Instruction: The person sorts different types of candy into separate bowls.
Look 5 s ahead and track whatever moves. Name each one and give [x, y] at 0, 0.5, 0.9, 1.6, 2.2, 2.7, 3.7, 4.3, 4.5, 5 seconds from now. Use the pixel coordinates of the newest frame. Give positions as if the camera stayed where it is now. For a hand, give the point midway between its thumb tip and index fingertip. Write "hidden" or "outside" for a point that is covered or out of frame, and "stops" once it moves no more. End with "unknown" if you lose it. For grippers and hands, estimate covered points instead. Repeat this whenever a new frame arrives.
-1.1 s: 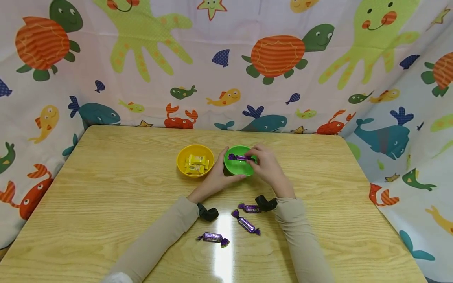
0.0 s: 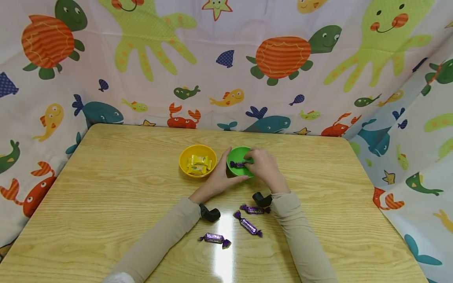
purple wrapped candy: [255, 210] [255, 210] [255, 210] [255, 210] [255, 210] [255, 210] [260, 196] [251, 165] [247, 165] [243, 169]
right hand: [245, 162] [248, 161] [253, 173] [255, 210] [255, 211] [255, 210] [259, 197] [250, 169] [247, 168] [245, 171]

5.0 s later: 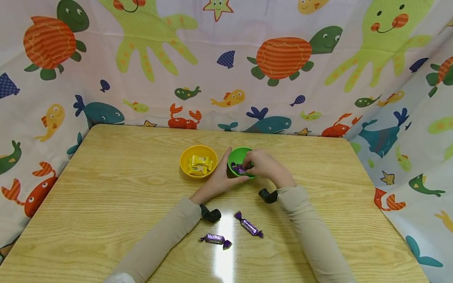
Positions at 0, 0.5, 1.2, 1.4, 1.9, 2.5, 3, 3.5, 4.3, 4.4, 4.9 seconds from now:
purple wrapped candy: [249, 226] [249, 226] [249, 226] [249, 226] [249, 226] [249, 224] [249, 222] [250, 222] [252, 175] [252, 168] [245, 162]
right hand: [245, 171] [245, 170] [250, 178] [250, 189] [251, 219] [251, 225] [252, 224] [253, 224] [256, 178] [255, 172] [248, 164]

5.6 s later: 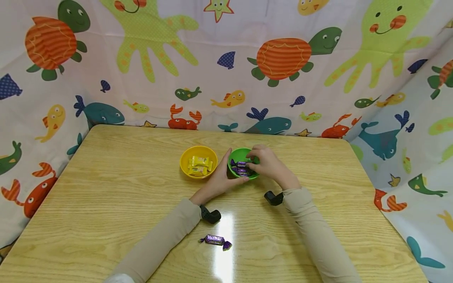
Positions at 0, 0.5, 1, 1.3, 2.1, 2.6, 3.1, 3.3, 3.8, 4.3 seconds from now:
purple wrapped candy: [215, 240] [215, 240] [215, 240] [215, 240] [214, 240] [214, 240] [214, 238] [218, 229] [231, 183] [243, 166]
right hand: [248, 162] [246, 163] [234, 190] [226, 214] [218, 241] [218, 241] [218, 239] [223, 229] [235, 186] [246, 169]

